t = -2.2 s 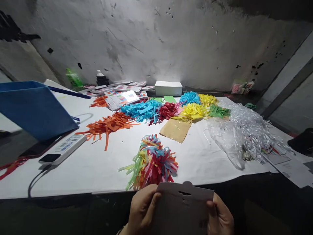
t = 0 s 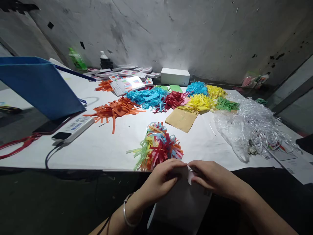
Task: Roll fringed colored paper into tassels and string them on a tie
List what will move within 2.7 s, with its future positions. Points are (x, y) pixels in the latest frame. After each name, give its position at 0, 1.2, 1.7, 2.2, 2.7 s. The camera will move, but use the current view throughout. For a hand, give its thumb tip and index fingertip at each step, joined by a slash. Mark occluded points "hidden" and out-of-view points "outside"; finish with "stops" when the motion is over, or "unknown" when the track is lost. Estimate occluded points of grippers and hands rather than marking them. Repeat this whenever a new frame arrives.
white printed cardboard package: (180, 205) (181, 206) (182, 203) (184, 201) (187, 203)
left hand: (176, 178)/(188, 167) (181, 173)/(191, 166) (182, 169)/(186, 171) (179, 167)/(184, 173) (178, 169)/(183, 177)
right hand: (193, 179)/(187, 171) (194, 181)/(194, 178) (197, 181)/(207, 193) (211, 177)/(211, 195) (218, 189)/(202, 187)

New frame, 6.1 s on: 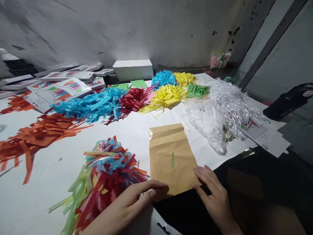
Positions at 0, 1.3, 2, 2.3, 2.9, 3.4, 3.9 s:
white printed cardboard package: (154, 226) (169, 224) (169, 223) (170, 228) outside outside outside
left hand: (156, 189)/(164, 187) (174, 187)/(180, 185) (172, 187)/(181, 185) (173, 185)/(178, 182) (113, 208)/(128, 215) (97, 222)/(117, 228) (96, 223)/(116, 230)
right hand: (197, 183)/(195, 175) (192, 182)/(186, 182) (198, 189)/(190, 191) (226, 205)/(226, 211) outside outside outside/(135, 228)

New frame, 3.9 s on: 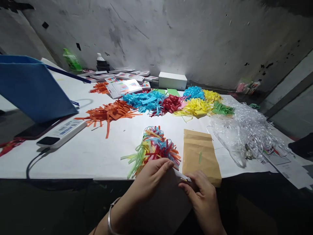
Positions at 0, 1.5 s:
white printed cardboard package: (164, 206) (90, 160)
left hand: (174, 161)/(176, 173) outside
right hand: (182, 182)/(183, 179) (121, 165)/(112, 169)

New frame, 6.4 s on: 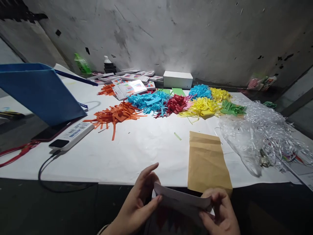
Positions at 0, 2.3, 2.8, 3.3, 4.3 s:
white printed cardboard package: (179, 213) (178, 226) (175, 222) (186, 227) (196, 206)
left hand: (160, 192)/(160, 168) (177, 231)/(176, 209) (194, 230)/(201, 227) (171, 213)/(179, 210) (200, 181)/(197, 188)
right hand: (200, 206)/(204, 202) (199, 227)/(182, 216) (203, 227)/(191, 223) (204, 230)/(193, 211) (215, 187)/(212, 179)

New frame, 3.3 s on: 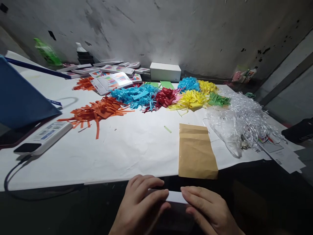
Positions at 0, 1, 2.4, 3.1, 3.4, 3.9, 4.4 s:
white printed cardboard package: (175, 210) (186, 190) (191, 184) (189, 186) (189, 187) (189, 187) (187, 189)
left hand: (162, 201)/(168, 197) (188, 169)/(186, 175) stops
right hand: (192, 209)/(181, 195) (203, 172)/(200, 165) (205, 173)/(199, 170) (204, 171)/(201, 171) (206, 173)/(200, 175) (205, 174)/(201, 176) (212, 181)/(213, 185)

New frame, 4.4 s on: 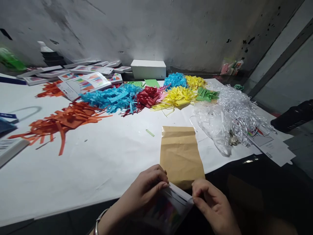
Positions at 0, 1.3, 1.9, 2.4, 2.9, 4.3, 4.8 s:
white printed cardboard package: (165, 210) outside outside outside outside outside outside
left hand: (168, 183)/(168, 190) (146, 210)/(152, 195) (138, 217)/(145, 206) outside/(146, 223) outside/(152, 226) outside outside
right hand: (195, 194)/(197, 200) (162, 214)/(155, 211) (176, 226)/(171, 218) (175, 231)/outside (175, 232)/outside (174, 234)/outside (175, 233)/outside

